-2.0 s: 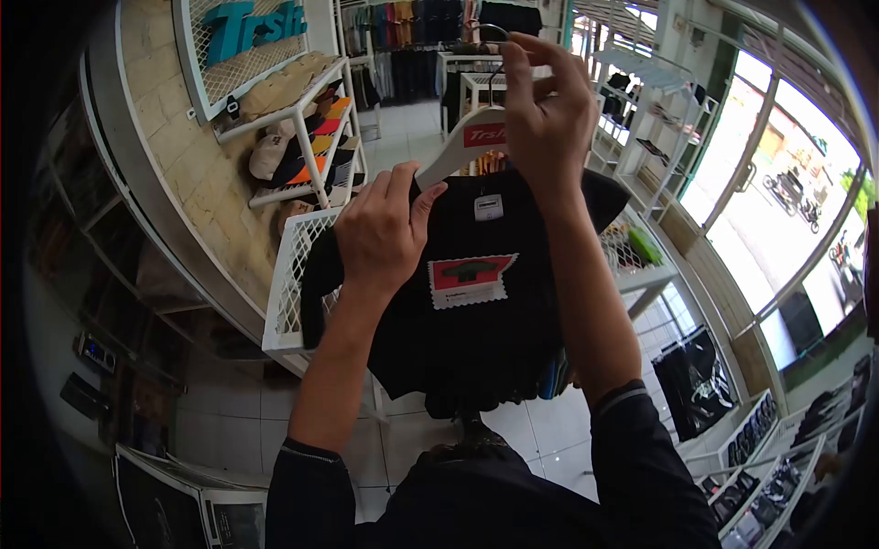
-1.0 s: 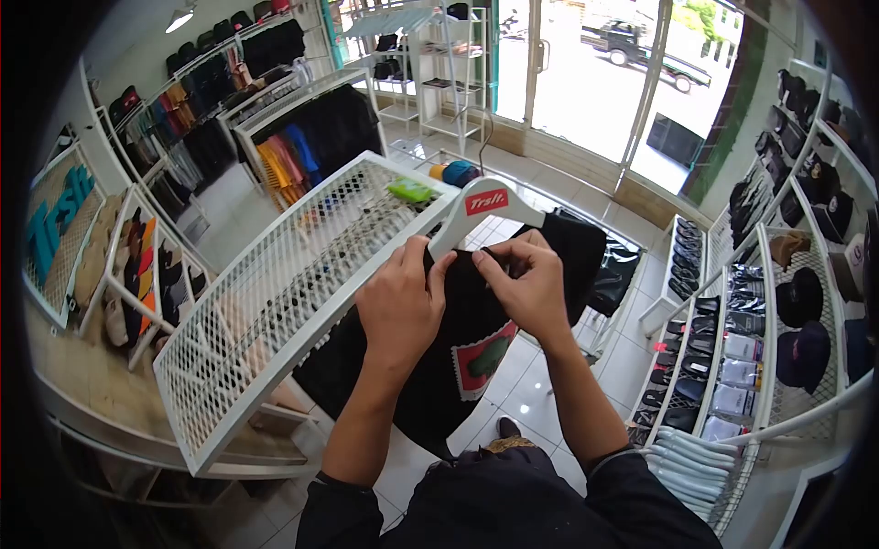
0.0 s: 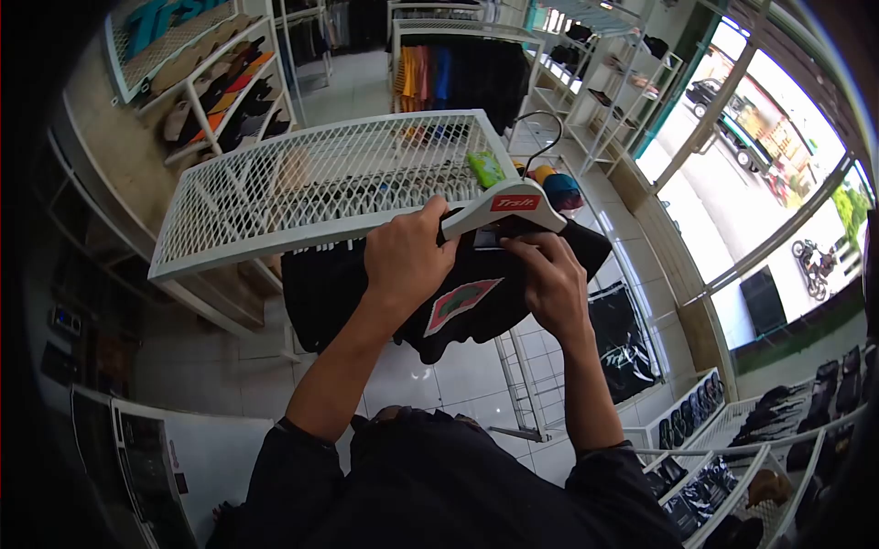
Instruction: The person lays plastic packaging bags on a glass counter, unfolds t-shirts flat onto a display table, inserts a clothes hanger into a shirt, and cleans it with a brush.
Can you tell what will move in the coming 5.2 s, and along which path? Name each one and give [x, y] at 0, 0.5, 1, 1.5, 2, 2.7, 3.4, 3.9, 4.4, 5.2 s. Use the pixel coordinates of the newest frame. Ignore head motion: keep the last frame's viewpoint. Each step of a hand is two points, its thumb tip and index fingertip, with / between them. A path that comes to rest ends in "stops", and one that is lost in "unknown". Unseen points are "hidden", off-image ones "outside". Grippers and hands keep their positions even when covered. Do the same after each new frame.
black t-shirt with red print: [467, 291] [462, 297] [442, 304] [414, 306] [458, 309] [475, 321] [455, 325] [425, 338] [342, 366] [288, 391]
white hanger with red label: [514, 202] [484, 224] [419, 229] [394, 251] [422, 246] [434, 262] [416, 278] [392, 285] [319, 335] [287, 427]
green cleaning brush: [485, 169] [485, 169] [485, 169] [488, 160] [574, 282] [564, 300] [574, 302] [584, 336] [498, 375] [480, 444]
left hand: [452, 231]/[441, 219] [451, 247]/[426, 236] [417, 239]/[409, 218] [395, 264]/[384, 247] [433, 258]/[424, 239] [449, 271]/[439, 261] [430, 286]/[421, 278] [405, 294]/[396, 285] [334, 351]/[346, 332] [287, 415]/[301, 418]
right hand: [526, 266]/[511, 244] [523, 253]/[545, 223] [482, 233]/[492, 213] [476, 176]/[491, 149] [563, 281]/[594, 276] [544, 303]/[584, 289] [561, 299]/[590, 297] [571, 330]/[605, 333] [486, 371]/[525, 362] [472, 439]/[501, 435]

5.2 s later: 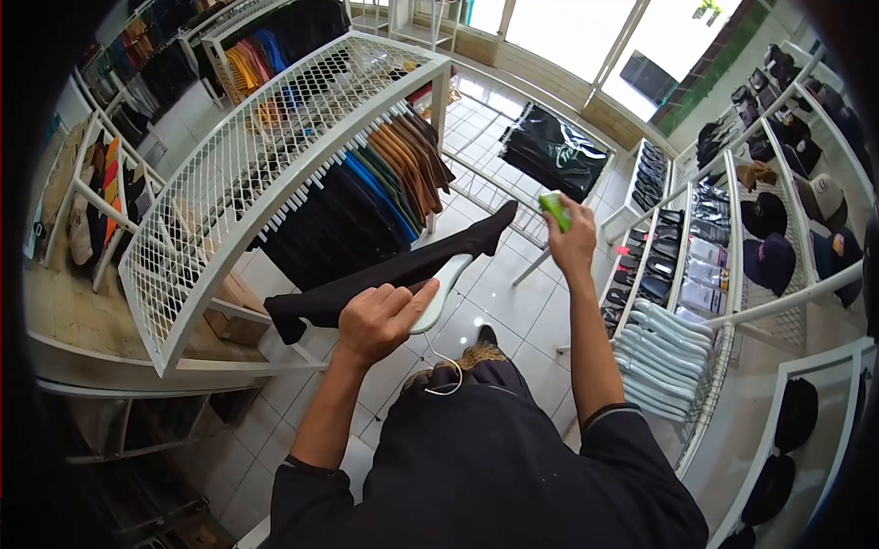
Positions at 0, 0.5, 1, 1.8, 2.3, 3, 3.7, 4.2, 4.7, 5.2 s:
black t-shirt with red print: [401, 273] [446, 269] [486, 260] [549, 239] [536, 276] [517, 317] [508, 270] [494, 290] [494, 300] [455, 268]
white hanger with red label: [426, 310] [463, 308] [506, 290] [545, 247] [508, 233] [510, 230] [448, 240] [446, 250] [468, 272] [472, 294]
green cleaning brush: [555, 211] [598, 239] [607, 223] [616, 191] [630, 216] [549, 285] [589, 206] [576, 215] [555, 216] [535, 222]
left hand: [413, 304]/[435, 278] [454, 304]/[479, 281] [492, 293]/[518, 268] [539, 249]/[559, 224] [535, 241]/[531, 235] [538, 220]/[493, 183] [473, 232]/[468, 254] [482, 252]/[472, 250] [489, 267]/[493, 239] [463, 294]/[491, 256]
right hand: [547, 211]/[562, 193] [592, 242]/[609, 231] [600, 227]/[614, 215] [607, 197]/[624, 174] [623, 218]/[644, 203] [524, 308]/[543, 263] [570, 208]/[605, 185] [555, 223]/[592, 187] [541, 240]/[559, 184] [526, 243]/[530, 194]

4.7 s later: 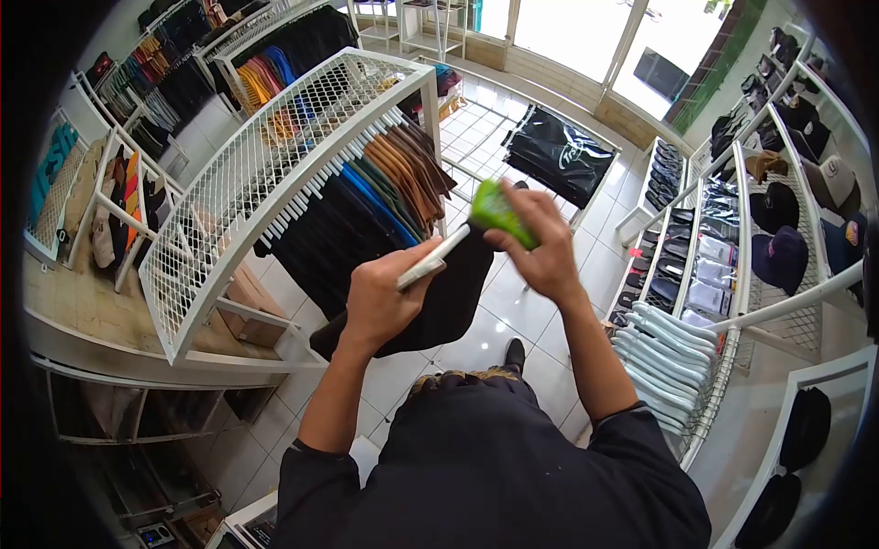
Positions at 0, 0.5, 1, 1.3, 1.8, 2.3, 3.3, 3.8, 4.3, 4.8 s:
black t-shirt with red print: [442, 299] [408, 268] [375, 274] [382, 266] [394, 282] [416, 229] [400, 167] [362, 273] [354, 361] [305, 351]
white hanger with red label: [416, 272] [424, 293] [400, 305] [384, 294] [343, 243] [364, 197] [358, 178] [314, 281] [300, 348] [266, 327]
green cleaning brush: [500, 214] [481, 221] [454, 229] [512, 195] [458, 227] [469, 175] [371, 75] stops
left hand: [438, 267]/[439, 240] [419, 293]/[437, 257] [397, 298]/[414, 271] [385, 290]/[396, 259] [365, 241]/[371, 250] [385, 187]/[385, 212] [379, 163]/[375, 173] [328, 259]/[330, 277] [305, 337]/[283, 334] [269, 319]/[252, 321]
right hand: [488, 239]/[503, 182] [473, 242]/[475, 194] [452, 251]/[446, 205] [502, 208]/[528, 169] [455, 243]/[475, 207] [466, 193]/[482, 153] [375, 80]/[375, 61] [334, 225]/[328, 220] [351, 337]/[340, 334] [316, 371]/[314, 357]

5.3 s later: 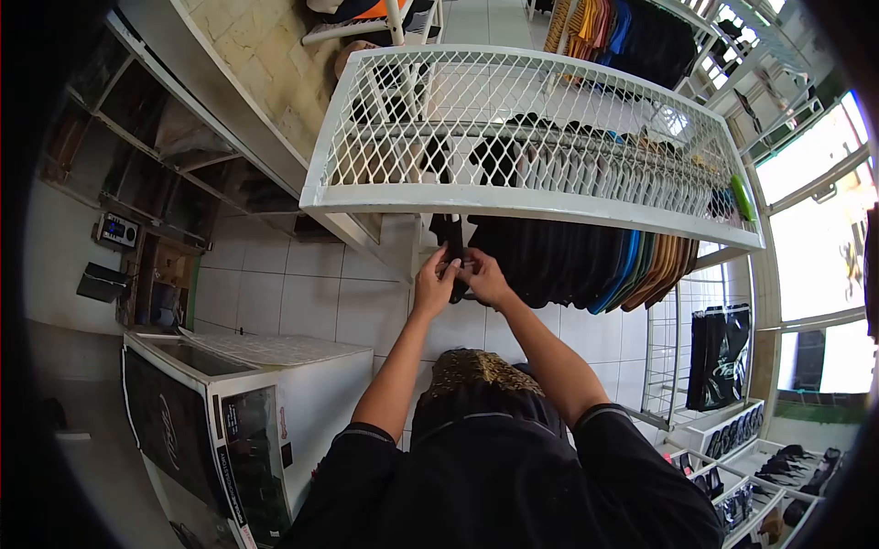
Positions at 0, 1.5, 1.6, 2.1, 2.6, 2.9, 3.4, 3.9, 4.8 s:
black t-shirt with red print: [449, 240] [508, 250] [508, 250] hidden hidden hidden hidden hidden hidden
black plastic packaging bag with white logo: [720, 357] [720, 357] [720, 357] [720, 357] [720, 357] [720, 353] [718, 353] [757, 331] [596, 175]
left hand: [456, 261]/[447, 244] [549, 290]/[544, 267] [575, 313]/[576, 290] [691, 357]/[700, 346] [713, 357]/[701, 349] [707, 350]/[690, 346] [701, 346]/[697, 354] [757, 318]/[749, 322] [545, 111]/[539, 121]
right hand: [452, 270]/[454, 251] [557, 306]/[572, 285] [580, 330]/[592, 313] [696, 383]/[704, 378] [735, 373]/[738, 371] [739, 363]/[742, 362] [748, 359]/[750, 361] [779, 363]/[779, 365] [681, 133]/[681, 131]

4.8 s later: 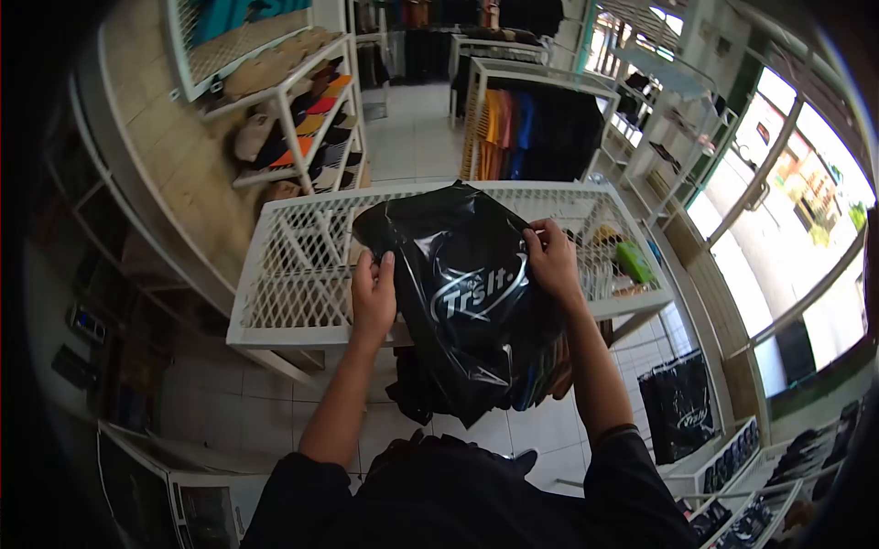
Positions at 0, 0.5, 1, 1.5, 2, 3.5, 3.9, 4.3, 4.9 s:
black plastic packaging bag with white logo: [461, 292] [431, 260] [390, 272] [388, 268] [388, 268] [285, 300] [331, 311] [370, 311] [400, 336]
left hand: [387, 254]/[388, 262] [417, 342]/[383, 287] [284, 278]/[270, 258] [301, 325]/[287, 306] [286, 295]/[282, 299] [213, 365]/[217, 365] [351, 388]/[356, 375] [315, 397]/[336, 391] [373, 405]/[370, 388]
right hand: [529, 231]/[533, 228] [506, 265]/[515, 242] [395, 333]/[403, 302] [483, 269]/[501, 266] [476, 280]/[482, 269] [337, 293]/[351, 264] [368, 350]/[413, 299] [438, 325]/[470, 287] [479, 352]/[487, 328]

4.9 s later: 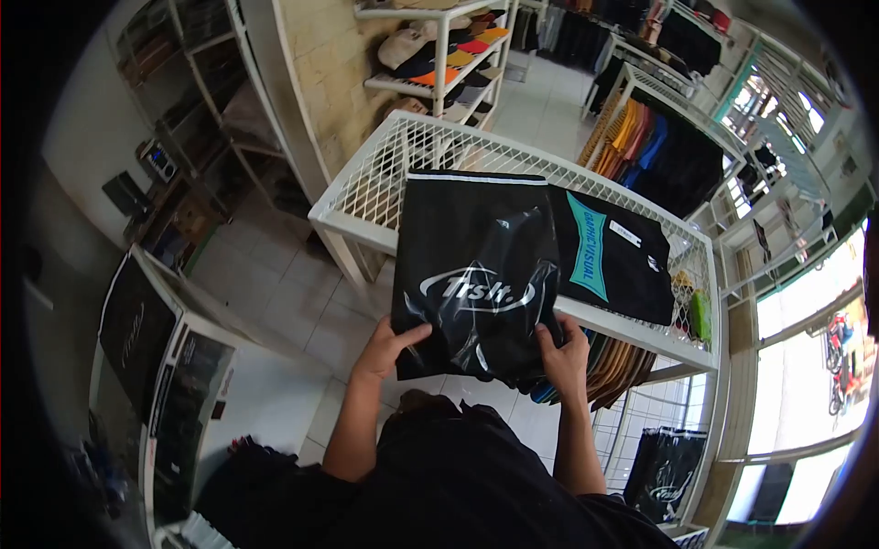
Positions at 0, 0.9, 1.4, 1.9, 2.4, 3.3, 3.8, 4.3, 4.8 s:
black plastic packaging bag with white logo: [477, 279] [294, 326] [138, 325] [148, 329] [148, 333] [138, 325] stops
left hand: [426, 327]/[428, 312] [238, 356]/[235, 326] [102, 355]/[92, 334] [115, 357]/[109, 361] [116, 361]/[112, 368] [139, 397]/[129, 390] [198, 343]/[186, 323] [387, 314]/[395, 287] [508, 272]/[525, 263]
right hand: [543, 324]/[560, 306] [332, 295]/[334, 306] [125, 262]/[131, 267] [142, 272]/[148, 263] [139, 275]/[143, 268] [155, 334]/[152, 311] [249, 293]/[248, 269] [491, 298]/[509, 282] [614, 308]/[628, 308]

